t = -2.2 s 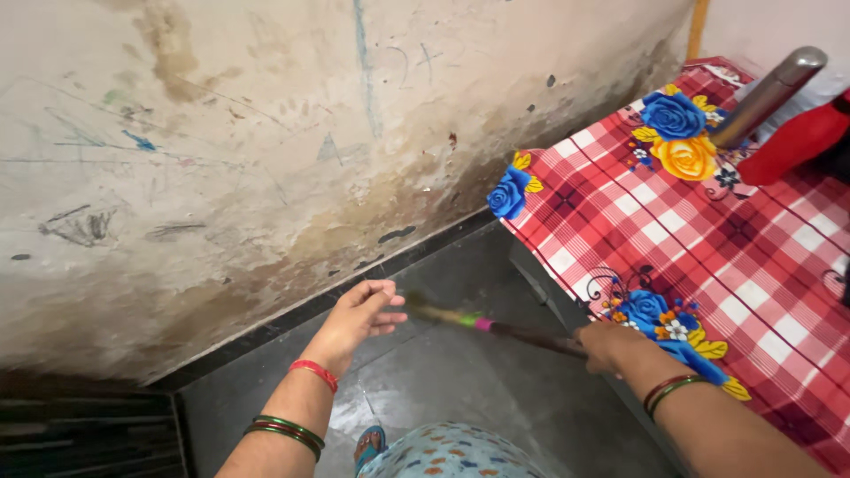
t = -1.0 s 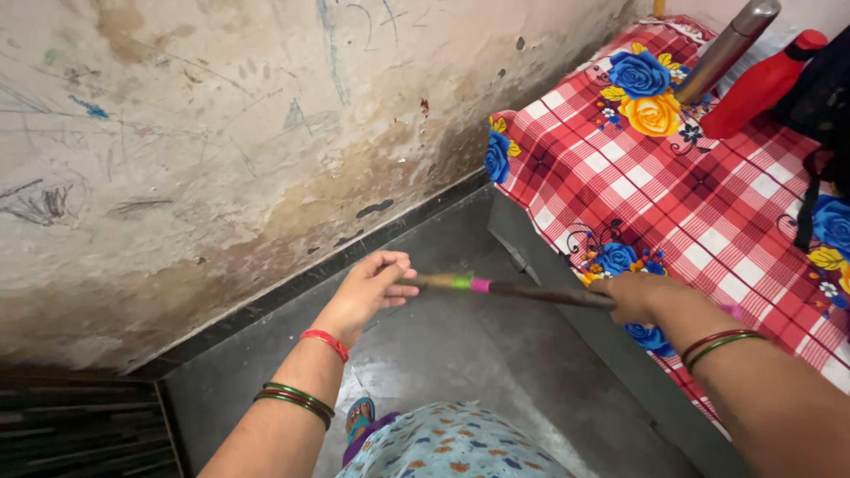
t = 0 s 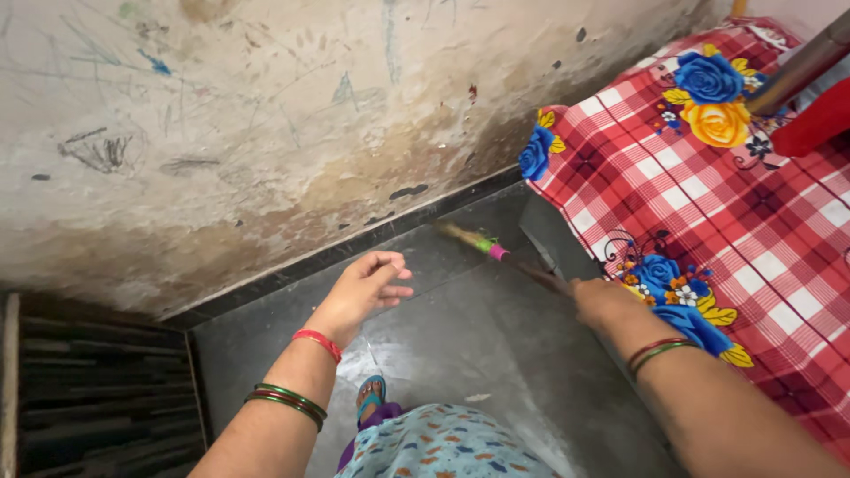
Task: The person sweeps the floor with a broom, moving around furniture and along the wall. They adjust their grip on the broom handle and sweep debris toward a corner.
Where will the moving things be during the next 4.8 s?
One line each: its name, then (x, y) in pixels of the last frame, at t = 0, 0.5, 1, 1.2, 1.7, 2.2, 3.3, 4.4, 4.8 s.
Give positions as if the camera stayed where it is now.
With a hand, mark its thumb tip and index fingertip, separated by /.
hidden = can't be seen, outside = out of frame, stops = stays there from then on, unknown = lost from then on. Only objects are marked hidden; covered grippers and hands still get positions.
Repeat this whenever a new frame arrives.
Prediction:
grass broom with pink grip: (526, 267) (487, 318) (480, 288) (427, 318) (377, 347) (369, 362) (441, 364) (487, 399) (494, 354)
left hand: (395, 263)/(401, 262) (365, 271)/(374, 267) (265, 306)/(282, 300) (210, 330)/(231, 322) (169, 328)/(196, 320) (156, 329)/(183, 320) (295, 330)/(313, 323) (337, 369)/(347, 359) (334, 376)/(345, 366)
right hand: (587, 311)/(579, 294) (580, 328)/(551, 310) (527, 327)/(524, 309) (483, 360)/(476, 335) (466, 389)/(451, 355) (445, 392)/(433, 370) (521, 422)/(512, 393) (583, 436)/(556, 409) (573, 402)/(559, 377)

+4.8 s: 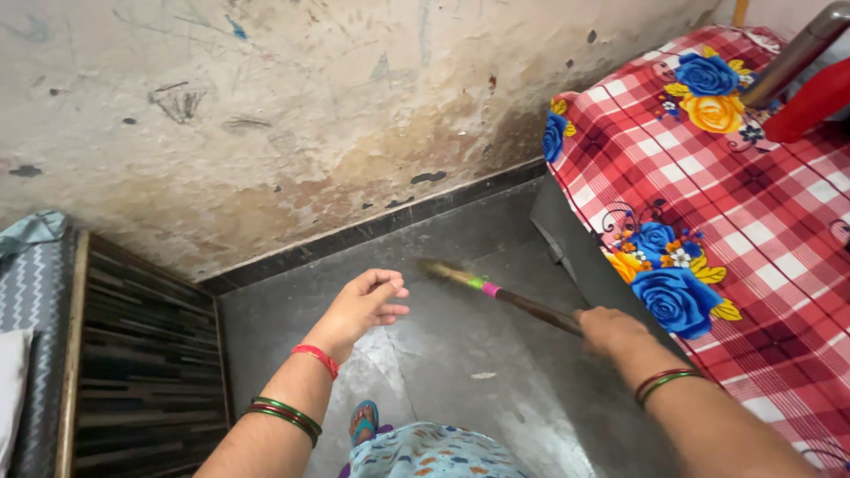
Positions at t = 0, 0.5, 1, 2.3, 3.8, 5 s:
grass broom with pink grip: (521, 303) (493, 323) (484, 326) (373, 334) (364, 305) (325, 308)
left hand: (394, 281)/(400, 281) (376, 291)/(383, 290) (327, 293)/(337, 291) (178, 309)/(201, 306) (126, 325)/(151, 319) (89, 350)/(114, 342)
right hand: (591, 344)/(579, 325) (573, 347)/(562, 325) (538, 364)/(541, 348) (429, 364)/(430, 348) (409, 343)/(415, 328) (348, 349)/(362, 348)

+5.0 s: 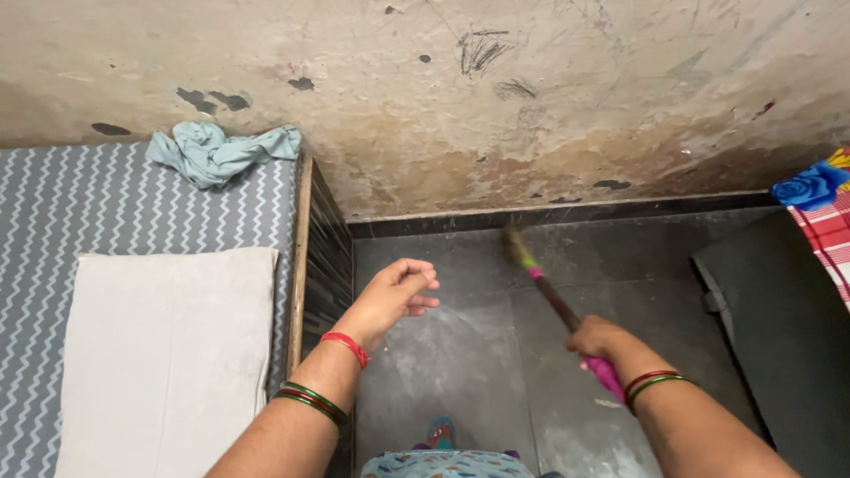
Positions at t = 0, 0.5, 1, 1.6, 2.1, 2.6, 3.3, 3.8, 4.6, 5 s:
grass broom with pink grip: (551, 295) (580, 320) (656, 277) (561, 302) (506, 288) (535, 264) (629, 314) (624, 298) (579, 315) (588, 315)
left hand: (425, 274)/(431, 272) (472, 264)/(477, 263) (508, 291)/(510, 288) (505, 300)/(509, 297) (481, 291)/(483, 286) (466, 287)/(469, 284) (518, 289)/(520, 287) (493, 291)/(498, 290) (465, 284)/(471, 282) (432, 286)/(438, 284)
right hand: (571, 345)/(580, 349) (621, 377)/(620, 378) (656, 315)/(657, 323) (607, 351)/(608, 352) (566, 338)/(562, 321) (578, 297)/(581, 303) (674, 363)/(673, 371) (653, 345)/(652, 348) (616, 361)/(617, 362) (592, 359)/(600, 369)

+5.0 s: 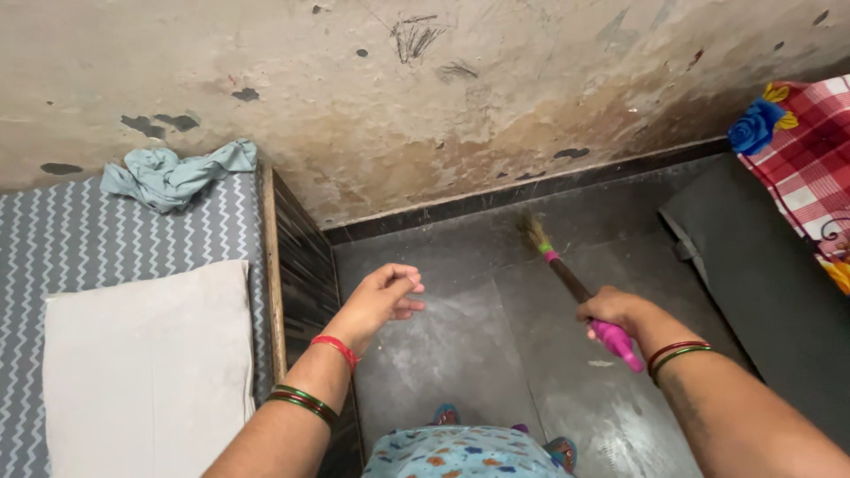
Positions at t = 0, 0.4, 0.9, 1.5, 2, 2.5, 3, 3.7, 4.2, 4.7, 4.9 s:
grass broom with pink grip: (567, 276) (550, 294) (637, 227) (613, 219) (576, 238) (583, 218) (588, 212) (562, 216) (551, 217) (543, 239) (582, 240)
left hand: (410, 278)/(416, 276) (432, 267)/(437, 267) (507, 214)/(506, 216) (546, 202)/(540, 205) (499, 200)/(497, 204) (487, 202)/(485, 207) (490, 203)/(488, 206) (480, 213)/(476, 215) (444, 224)/(443, 225) (427, 208)/(430, 210) (433, 211)/(436, 214)
right hand: (579, 317)/(589, 324) (603, 341)/(593, 325) (650, 255)/(653, 261) (634, 248)/(640, 254) (630, 266)/(618, 254) (649, 230)/(632, 228) (660, 229)/(641, 221) (627, 229)/(607, 220) (629, 219)/(603, 207) (634, 258)/(608, 235) (658, 276)/(642, 256)

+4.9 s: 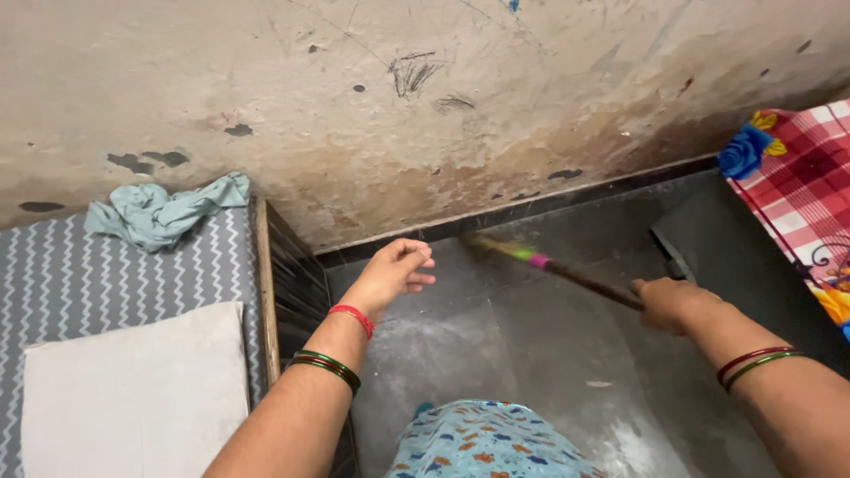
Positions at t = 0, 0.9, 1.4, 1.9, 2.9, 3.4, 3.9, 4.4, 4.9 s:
grass broom with pink grip: (574, 276) (476, 301) (465, 282) (467, 273) (454, 272) (423, 266) (439, 262) (451, 262) (446, 275)
left hand: (422, 252)/(426, 252) (349, 256)/(357, 257) (314, 254)/(323, 254) (312, 251)/(321, 251) (324, 252)/(331, 252) (322, 259)/(329, 259) stops
right hand: (650, 318)/(634, 295) (527, 324)/(521, 317) (537, 299)/(519, 280) (542, 285)/(523, 267) (524, 277)/(503, 261) (490, 281)/(478, 264) (510, 270)/(493, 252) (523, 265)/(504, 245) (515, 282)/(500, 267)

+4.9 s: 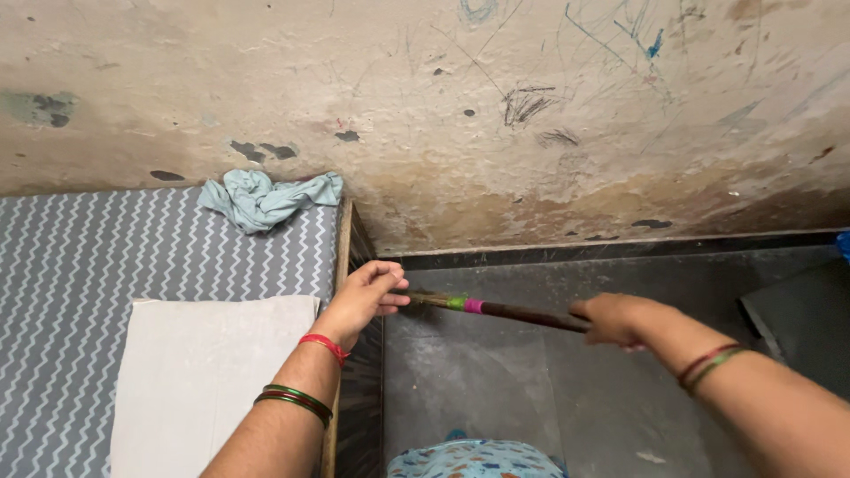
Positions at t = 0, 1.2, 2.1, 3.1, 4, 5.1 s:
grass broom with pink grip: (513, 313) (517, 326) (557, 327) (565, 310) (597, 328) (519, 340)
left hand: (394, 274)/(400, 272) (401, 273)/(406, 272) (403, 276)/(408, 276) (428, 278)/(431, 278) (466, 292)/(466, 289) (426, 304)/(428, 303)
right hand: (589, 341)/(573, 319) (600, 328)/(568, 315) (663, 344)/(623, 315) (651, 358)/(630, 324) (680, 361)/(652, 334) (597, 354)/(569, 338)

